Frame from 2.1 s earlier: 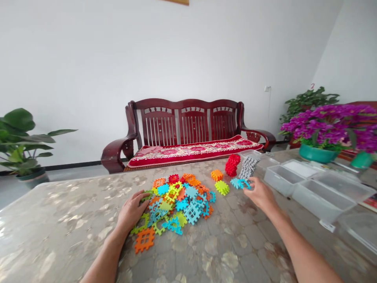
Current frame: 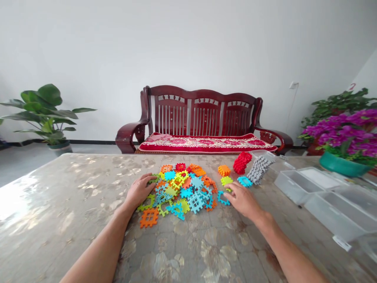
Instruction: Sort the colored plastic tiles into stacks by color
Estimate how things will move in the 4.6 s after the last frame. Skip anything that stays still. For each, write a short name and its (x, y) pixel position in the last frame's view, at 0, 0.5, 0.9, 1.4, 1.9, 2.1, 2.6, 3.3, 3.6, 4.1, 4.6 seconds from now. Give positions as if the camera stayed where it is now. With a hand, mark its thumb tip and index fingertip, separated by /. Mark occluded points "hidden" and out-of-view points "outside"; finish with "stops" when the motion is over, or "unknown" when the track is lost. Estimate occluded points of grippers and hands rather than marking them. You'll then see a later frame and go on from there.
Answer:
blue square frame tile: (224, 198) (222, 199) (225, 202) (245, 180) stops
light blue square frame tile: hidden hidden hidden hidden hidden hidden hidden (217, 195) (224, 188) (245, 179) (227, 198)
right hand: (227, 194)/(224, 189) (227, 204)/(220, 195) (234, 208)/(225, 201) (249, 188)/(248, 179) (247, 181)/(249, 179) (236, 181)/(235, 179) (211, 200)/(204, 196) (220, 205)/(218, 199) (226, 194)/(225, 188) (246, 181)/(247, 178) (236, 191)/(236, 187)

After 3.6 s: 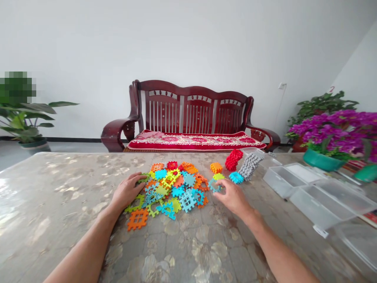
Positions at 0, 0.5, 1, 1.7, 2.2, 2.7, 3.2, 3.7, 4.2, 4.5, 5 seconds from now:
blue square frame tile: (236, 177) (236, 177) (236, 177) (236, 178) (234, 181) (235, 178) (233, 180) (236, 178) (249, 192) (245, 189) hidden
light blue square frame tile: (216, 186) (237, 176) (219, 195) stops
right hand: (217, 191)/(217, 185) (237, 177)/(238, 174) (228, 188)/(227, 184) (235, 182)/(237, 177) (235, 186)/(236, 182) (237, 181)/(239, 178) (235, 185)/(232, 174) (235, 181)/(236, 172) (249, 196)/(248, 187) (241, 189)/(244, 182) (233, 182)/(235, 179)

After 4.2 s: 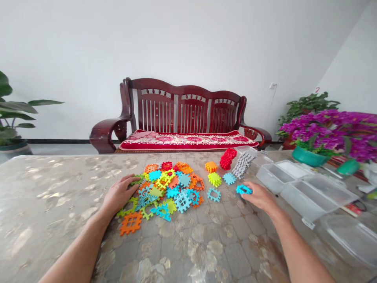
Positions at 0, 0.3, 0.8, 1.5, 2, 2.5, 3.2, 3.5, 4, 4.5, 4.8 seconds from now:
blue square frame tile: (243, 189) (239, 187) hidden hidden hidden hidden (230, 181) (228, 178) (229, 179) (226, 176) (226, 176)
light blue solid square tile: (229, 178) (229, 178) (228, 177) (227, 176) (225, 177) (215, 195) stops
right hand: (243, 194)/(242, 185) (235, 188)/(238, 180) (228, 180)/(230, 178) (227, 178)/(229, 175) (224, 182)/(227, 173) (225, 196)/(225, 184) (235, 186)/(230, 180) (228, 182)/(228, 181) (229, 182)/(228, 177) (221, 186)/(223, 181) (216, 200)/(216, 189)

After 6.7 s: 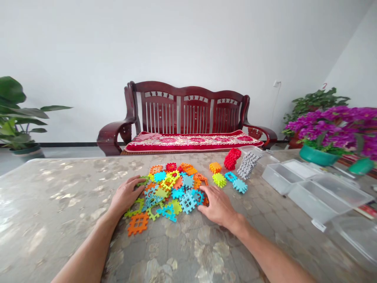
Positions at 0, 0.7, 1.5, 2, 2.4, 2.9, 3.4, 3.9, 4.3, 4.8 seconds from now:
blue square frame tile: (198, 197) (209, 186) (231, 175) stops
light blue solid square tile: (188, 181) (188, 181) (188, 181) (188, 181) (192, 179) (242, 182) (240, 185) (240, 185) hidden hidden
light blue four-hole grid tile: (188, 202) (188, 202) (188, 202) (188, 202) (188, 202) (188, 202) (188, 202) (190, 208) (236, 182) (236, 184)
right hand: (200, 206)/(199, 190) (211, 191)/(210, 179) (231, 176)/(235, 171) (195, 187)/(193, 176) (193, 186)/(193, 173) (239, 182)/(239, 175) (215, 193)/(214, 185) (191, 216)/(186, 200) (232, 183)/(234, 175) (228, 185)/(229, 181)

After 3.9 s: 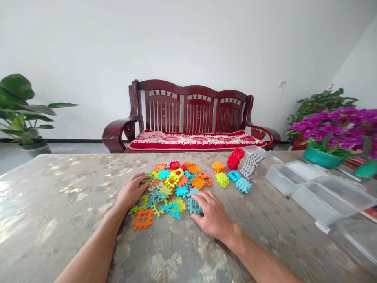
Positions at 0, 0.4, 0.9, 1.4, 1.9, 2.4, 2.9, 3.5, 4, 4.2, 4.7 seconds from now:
light blue four-hole grid tile: (196, 205) (240, 181) (239, 183) (244, 184) hidden hidden hidden hidden hidden hidden hidden
light blue solid square tile: (194, 193) (194, 193) (194, 193) (196, 195) (241, 180) (242, 182) stops
blue square cutout tile: hidden hidden hidden hidden hidden (188, 189) (188, 189) (190, 185) (235, 172) (235, 173) hidden
right hand: (194, 213)/(190, 197) (235, 183)/(237, 175) (231, 184)/(232, 180) (196, 203)/(199, 194) (239, 183)/(240, 175) (237, 184)/(237, 175) (194, 182)/(186, 167) (196, 189)/(189, 176) (236, 172)/(238, 165) (238, 174)/(240, 167) (221, 173)/(218, 168)

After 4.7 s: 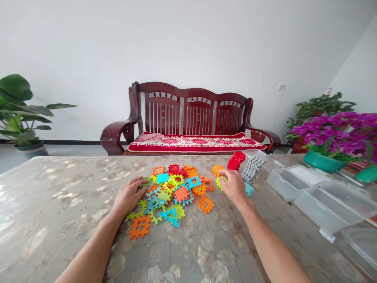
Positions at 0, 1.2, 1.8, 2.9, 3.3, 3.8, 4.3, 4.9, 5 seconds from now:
blue round-hole square tile: hidden (186, 198) (185, 196) (199, 188) (199, 200) (199, 200) (204, 197) (230, 173) (233, 173)
right hand: (222, 177)/(219, 172) (183, 205)/(178, 190) (189, 205)/(180, 188) (202, 194)/(201, 178) (207, 190)/(204, 177) (198, 206)/(194, 185) (203, 202)/(202, 186) (227, 179)/(229, 168) (230, 178)/(234, 168)

